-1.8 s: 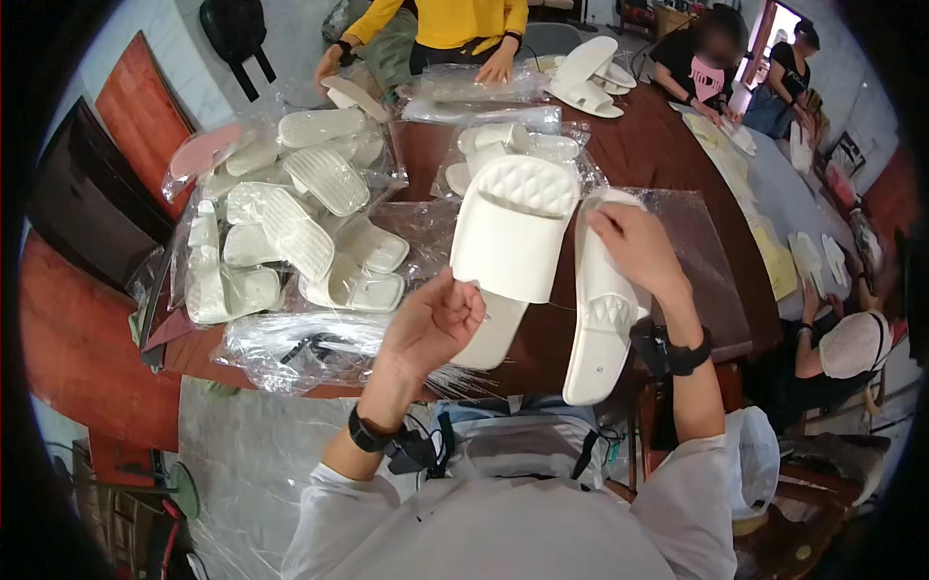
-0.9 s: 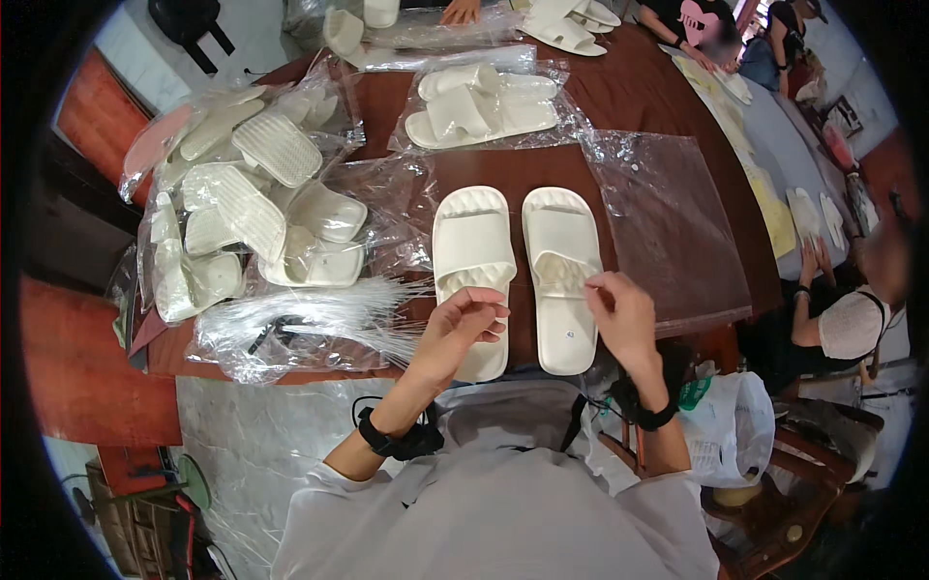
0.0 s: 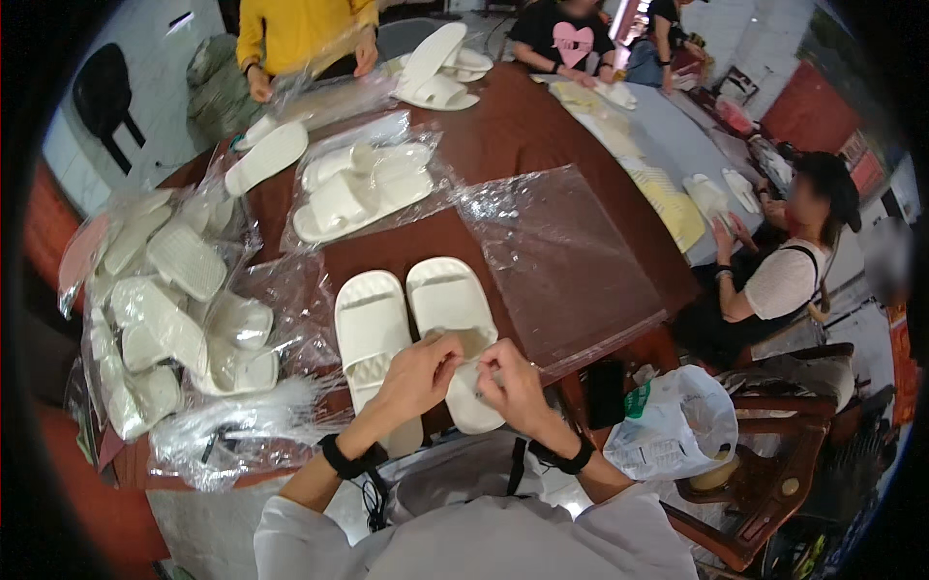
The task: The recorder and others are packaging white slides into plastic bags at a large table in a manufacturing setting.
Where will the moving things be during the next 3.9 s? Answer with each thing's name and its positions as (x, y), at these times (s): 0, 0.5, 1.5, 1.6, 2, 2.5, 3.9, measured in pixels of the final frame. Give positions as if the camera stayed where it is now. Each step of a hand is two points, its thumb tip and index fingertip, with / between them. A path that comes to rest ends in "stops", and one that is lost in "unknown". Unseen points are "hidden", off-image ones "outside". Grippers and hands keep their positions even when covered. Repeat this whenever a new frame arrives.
thin plastic tie: (470, 360) (471, 354) (474, 351) (474, 350) (488, 342) hidden hidden
clear plastic bag: (370, 186) (370, 186) (370, 186) (370, 186) (370, 186) (376, 198) (442, 102)
white slide: (363, 202) (363, 202) (363, 202) (363, 202) (363, 202) (372, 215) (538, 169)
white slide: (363, 159) (363, 159) (363, 159) (363, 159) (363, 159) (369, 171) (525, 128)
left hand: (456, 362)/(456, 355) (457, 355)/(455, 347) (465, 354)/(463, 351) (463, 354)/(461, 350) (434, 319)/(433, 306) (309, 197)/(291, 214) (313, 5)/(333, 8)
right hand: (482, 371)/(487, 359) (477, 360)/(480, 354) (480, 354)/(484, 349) (476, 353)/(482, 348) (490, 350)/(495, 343) (483, 374)/(489, 361) (506, 366)/(509, 354)

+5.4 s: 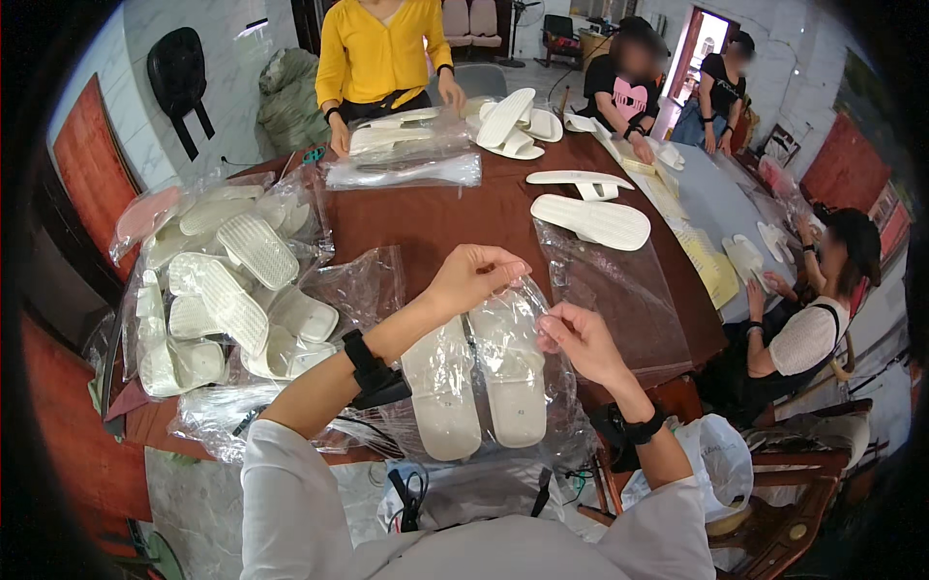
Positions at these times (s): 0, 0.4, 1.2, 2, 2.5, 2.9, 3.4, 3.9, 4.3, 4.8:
clear plastic bag: (501, 370) (504, 370) (530, 373) (565, 355) (616, 348) (614, 348) (615, 332) (604, 321) (610, 311) (602, 302)
left hand: (522, 272)/(525, 269) (529, 261)/(532, 262) (489, 312)/(483, 322) (504, 266)/(509, 266) (555, 241)/(557, 242) (560, 263)/(554, 254) (591, 278)/(582, 248) (582, 287)/(563, 247) (587, 273)/(569, 242) (367, 343)/(376, 286)
right hand: (545, 321)/(540, 330) (551, 324)/(545, 331) (605, 310)/(600, 320) (653, 289)/(639, 293) (686, 339)/(680, 347) (679, 331)/(679, 343) (667, 297)/(666, 306) (641, 304)/(654, 275) (619, 354)/(635, 316) (585, 362)/(583, 338)

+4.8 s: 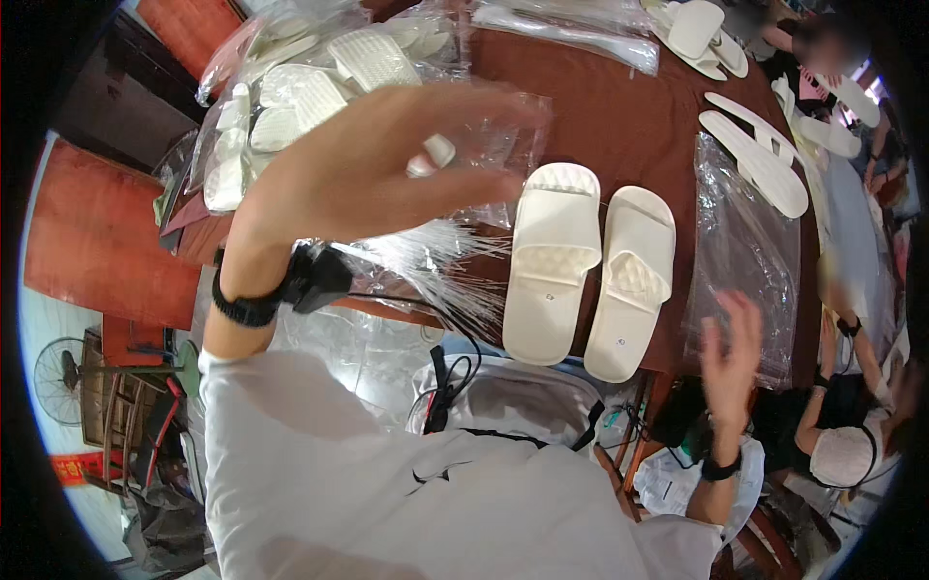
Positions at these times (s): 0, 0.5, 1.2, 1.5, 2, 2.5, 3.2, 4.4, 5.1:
white slide, left foot: (552, 261) (552, 261) (560, 258) (572, 248) (585, 241) stops
bundle of white ties in plastic wrap: (406, 258) (406, 258) (406, 258) (406, 258) (306, 235) (314, 230) (340, 246) stops
left hand: (500, 192)/(538, 120) (370, 338)/(382, 296) (249, 417)/(251, 353) (383, 300)/(391, 251) (421, 237)/(424, 229) (420, 204)/(421, 199) (458, 261)/(460, 220) (493, 317)/(508, 273) (554, 224)/(569, 218)
right hand: (707, 323)/(717, 296) (592, 330)/(604, 287) (541, 361)/(539, 302) (571, 356)/(563, 305) (582, 346)/(578, 295) (513, 312)/(512, 296) (514, 254)/(517, 254) (759, 384)/(753, 379) (688, 368)/(695, 364)

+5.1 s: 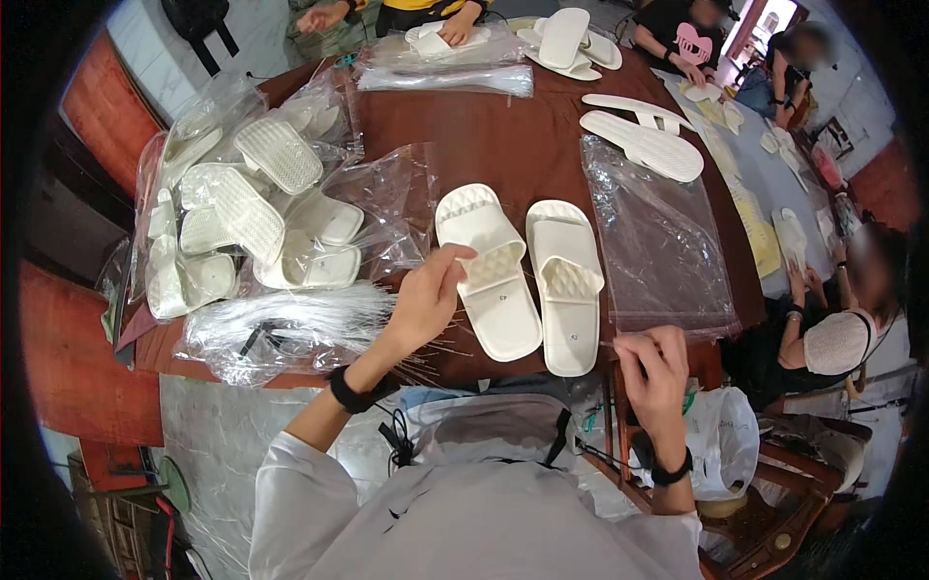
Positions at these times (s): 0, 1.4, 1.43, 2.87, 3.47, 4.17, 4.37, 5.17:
white slide, left foot: (489, 270) (484, 321) (484, 320) (495, 326) (494, 327) (491, 310) stops
thin plastic tie: hidden (515, 196) (514, 192) (505, 165) (476, 203) (503, 324) (503, 322) (504, 314)
left hand: (461, 264)/(473, 255) (514, 231)/(518, 241) (518, 227)/(521, 237) (534, 187)/(533, 191) (500, 206)/(508, 205) (492, 310)/(505, 319) (497, 307)/(509, 316) (507, 303)/(516, 309)
right hand: (624, 349)/(628, 343) (561, 295)/(556, 288) (560, 293)/(555, 285) (582, 293)/(578, 286) (526, 223)/(518, 220) (511, 252)/(504, 252) (511, 251)/(499, 250) (497, 252)/(487, 251)

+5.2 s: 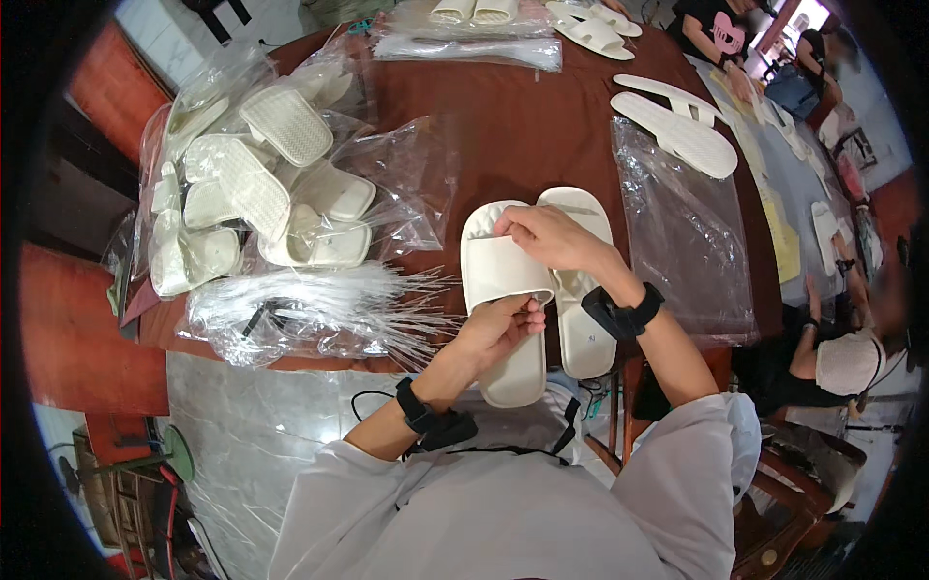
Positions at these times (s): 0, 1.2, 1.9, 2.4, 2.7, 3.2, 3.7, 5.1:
thin plastic tie: (520, 302) (503, 332) (526, 321) stops
left hand: (524, 291)/(533, 298) (509, 301)/(523, 303) (513, 305)/(517, 304) (515, 306)/(519, 307) (514, 306)/(519, 306) (515, 306)/(519, 307) (516, 306)/(520, 313) (520, 300)/(522, 317)
right hand: (516, 235)/(506, 234) (511, 343)/(509, 337) (533, 331)/(537, 323) (537, 328)/(540, 323) (537, 330)/(540, 325) (537, 329)/(540, 324) (532, 321)/(536, 318) (531, 319)/(533, 317)

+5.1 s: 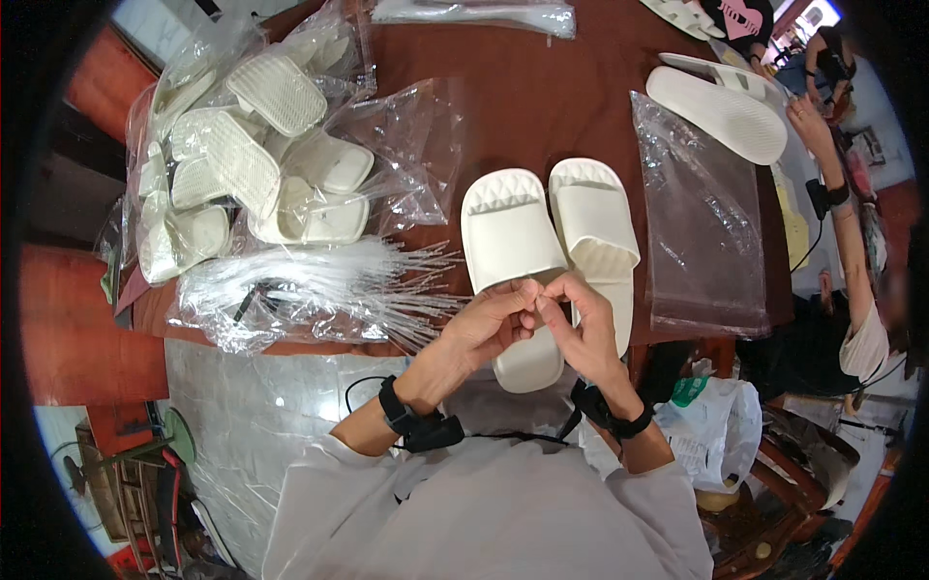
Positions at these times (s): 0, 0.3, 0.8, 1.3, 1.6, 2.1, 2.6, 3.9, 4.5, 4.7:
white slide, left foot: (515, 271) (515, 271) (525, 280) (746, 269) (752, 267) (740, 214) stops
white slide, right foot: (597, 252) (596, 254) (592, 222) (787, 214) (785, 242) (768, 199) (779, 212) (779, 227) stops
clear plastic bag: (703, 222) (703, 222) (703, 222) (703, 222) (714, 226) (689, 221) (681, 217) stops
bagged pair of white slides: (331, 186) (331, 186) (331, 186) (331, 186) (331, 186) (331, 186) (331, 186) (460, 174) (434, 136) (423, 92)
left hand: (533, 282)/(534, 299) (533, 303)/(537, 293) (537, 401)/(550, 389) (638, 269)/(609, 235) (670, 249)/(651, 229) (653, 263)/(623, 242) (530, 355)/(546, 294) (377, 146)/(365, 152) (384, 43)/(380, 45) outside
right hand: (543, 302)/(546, 299) (579, 294)/(595, 265) (567, 256)/(577, 251) (779, 266)/(779, 245) (781, 260)/(782, 258) (759, 206)/(767, 218) (756, 251)/(753, 234) (609, 237)/(612, 231) (598, 266)/(599, 254) (594, 271)/(594, 259)

